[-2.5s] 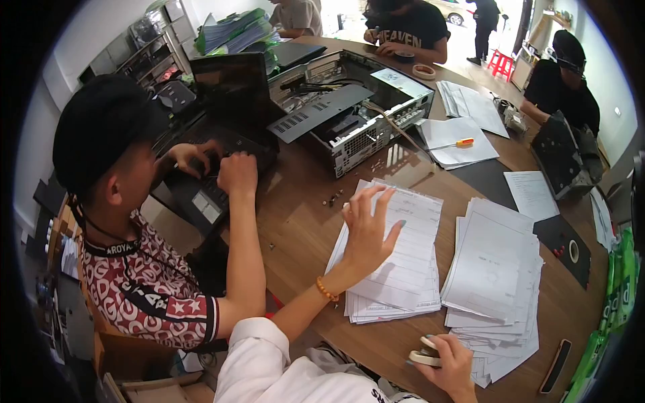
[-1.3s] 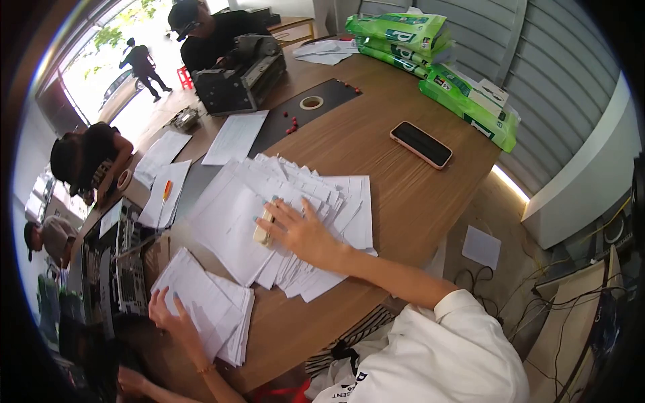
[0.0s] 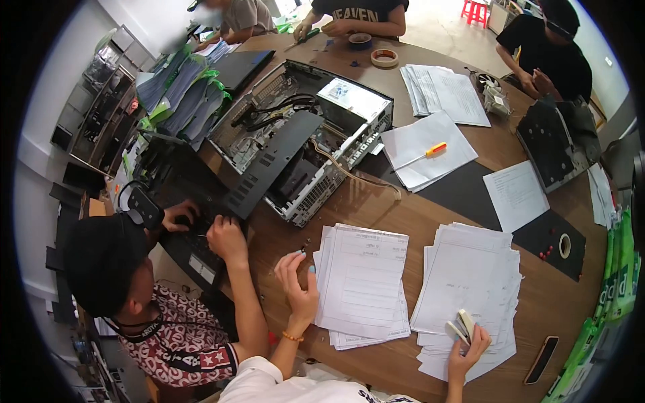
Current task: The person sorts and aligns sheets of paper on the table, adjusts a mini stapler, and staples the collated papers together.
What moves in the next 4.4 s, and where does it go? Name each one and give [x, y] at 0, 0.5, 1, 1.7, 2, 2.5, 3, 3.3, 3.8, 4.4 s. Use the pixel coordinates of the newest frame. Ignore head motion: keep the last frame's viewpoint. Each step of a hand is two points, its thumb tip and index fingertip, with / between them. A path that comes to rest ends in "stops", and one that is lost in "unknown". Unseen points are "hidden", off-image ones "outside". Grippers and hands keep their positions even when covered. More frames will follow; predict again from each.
cream mini stapler: [461, 326] [458, 328] [456, 332] [460, 328] [472, 332] [475, 331] [405, 276] [266, 246] [223, 271] [230, 276]
left hand: [310, 271]/[304, 256] [298, 290]/[286, 269] [300, 289]/[287, 267] [299, 292]/[286, 270] [301, 293]/[285, 270] [301, 292]/[284, 270] [295, 291]/[279, 270] [227, 219]/[231, 228] [226, 227]/[224, 233] [236, 219]/[236, 228]
right hand: [459, 342]/[476, 327] [461, 340]/[476, 323] [460, 340]/[475, 325] [460, 336]/[476, 321] [471, 340]/[485, 325] [471, 337]/[487, 326] [397, 290]/[405, 272] [247, 254]/[253, 249] [203, 277]/[209, 271] [209, 282]/[213, 273]

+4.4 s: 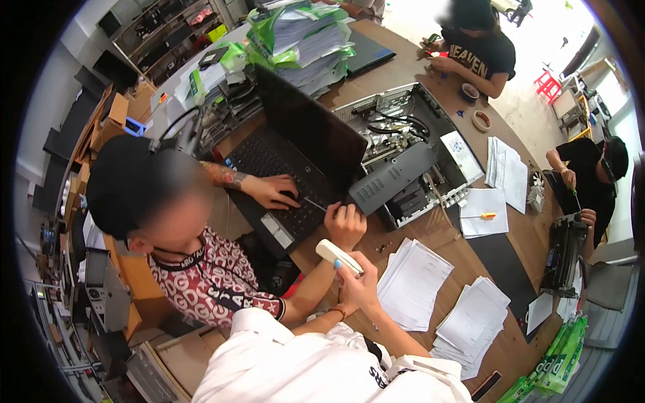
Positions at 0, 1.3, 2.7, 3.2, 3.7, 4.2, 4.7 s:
cream mini stapler: [340, 258] [342, 261] [353, 273] stops
left hand: [353, 210]/[350, 218] [338, 275]/[339, 262] [346, 331]/[345, 325] [341, 344]/[334, 344] [361, 326]/[359, 324] [357, 339]/[360, 334] outside
right hand: [338, 264]/[339, 256] [354, 268]/[346, 266] [339, 332]/[339, 324] [348, 357]/[350, 351] [369, 317]/[367, 317] [381, 320]/[379, 319] [374, 330]/[373, 328]

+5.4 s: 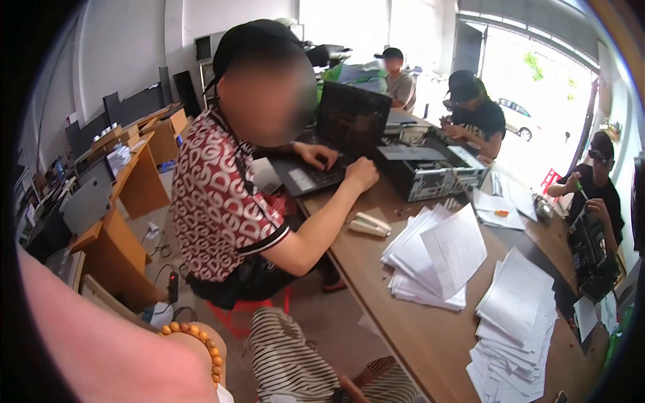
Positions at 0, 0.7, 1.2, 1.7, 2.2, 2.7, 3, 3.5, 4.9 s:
cream mini stapler: [370, 225] [370, 225] [370, 225] [370, 225] [370, 225] [370, 225] [370, 225] [370, 225] [376, 239]
left hand: [191, 401]/[102, 370] [285, 379]/[164, 355] [299, 399]/[209, 398] [345, 364]/[346, 358] [343, 368]/[344, 367] [338, 368]/[338, 368] [342, 323]/[345, 322] [383, 279]/[385, 270] [376, 244]/[378, 224]
right hand: [356, 366]/[356, 369] [345, 360]/[346, 364] [324, 371]/[327, 375] [331, 371]/[335, 375] [334, 371]/[336, 376] [333, 377]/[333, 376] [333, 372]/[338, 378] [334, 375]/[337, 375] [334, 369]/[336, 372]

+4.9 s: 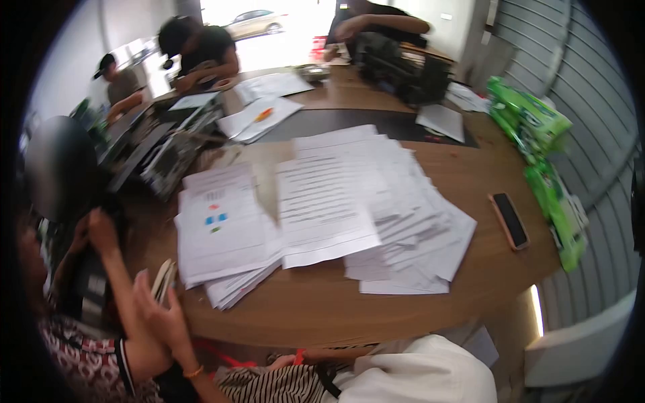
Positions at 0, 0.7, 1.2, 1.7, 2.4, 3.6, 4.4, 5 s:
cream mini stapler: [163, 281] [162, 282] [160, 288] [144, 295] [144, 295] [147, 302] [147, 307] [133, 328]
left hand: [165, 287]/[147, 273] [163, 291]/[153, 282] [168, 294]/[153, 289] [148, 291]/[112, 278] [169, 326]/[140, 315] [155, 316]/[145, 317] [158, 317]/[143, 317] [144, 323]/[126, 320]

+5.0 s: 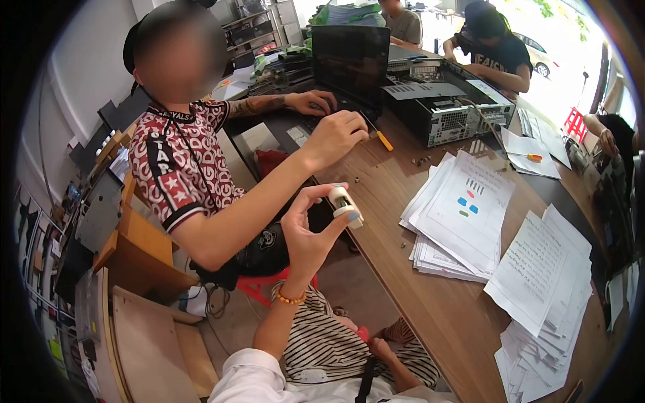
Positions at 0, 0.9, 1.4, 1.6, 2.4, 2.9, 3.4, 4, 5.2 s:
cream mini stapler: [345, 207] [478, 216] [400, 175] [365, 145] hidden hidden hidden hidden hidden
paper sheet with orange and black sun shapes: hidden hidden [481, 206] [481, 206] [544, 254] [542, 253] [552, 240] [471, 216] [460, 234]
left hand: [351, 212]/[336, 192] [490, 238]/[477, 199] [434, 193]/[408, 138] [409, 164]/[371, 111] [521, 301]/[531, 251] [526, 310]/[533, 259] [541, 273]/[535, 238] [459, 189]/[452, 195] [448, 214]/[431, 167]
right hand: [364, 343]/[368, 344] [362, 343]/[367, 347] [360, 343]/[365, 346] [358, 345]/[363, 347] [381, 400]/[375, 390] [584, 269]/[580, 265] [574, 242]/[571, 242] [429, 228]/[437, 222] [574, 307]/[595, 302]

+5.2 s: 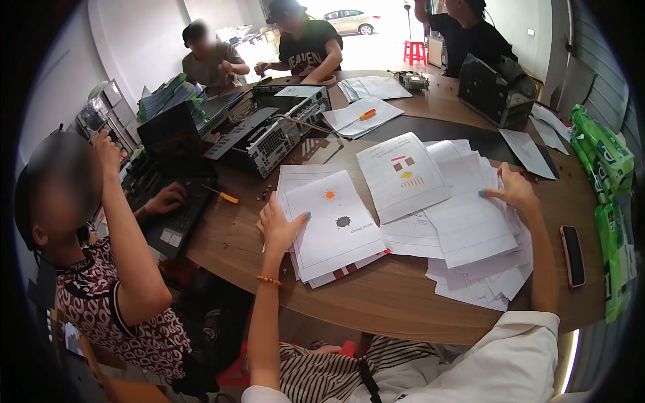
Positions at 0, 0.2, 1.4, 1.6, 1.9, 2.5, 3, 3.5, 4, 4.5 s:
small blue staple box: hidden hidden hidden [331, 89] [304, 88] [308, 88] [304, 94] [311, 91] [292, 94] [185, 165]
right hand: [482, 197]/[504, 174] [484, 193]/[504, 176] [366, 130]/[375, 128] [329, 94]/[330, 95] [309, 85]/[308, 80] [315, 88]/[318, 84] [309, 81]/[309, 81] [316, 79]/[316, 81] [302, 82]/[298, 82] [185, 164]/[188, 162]

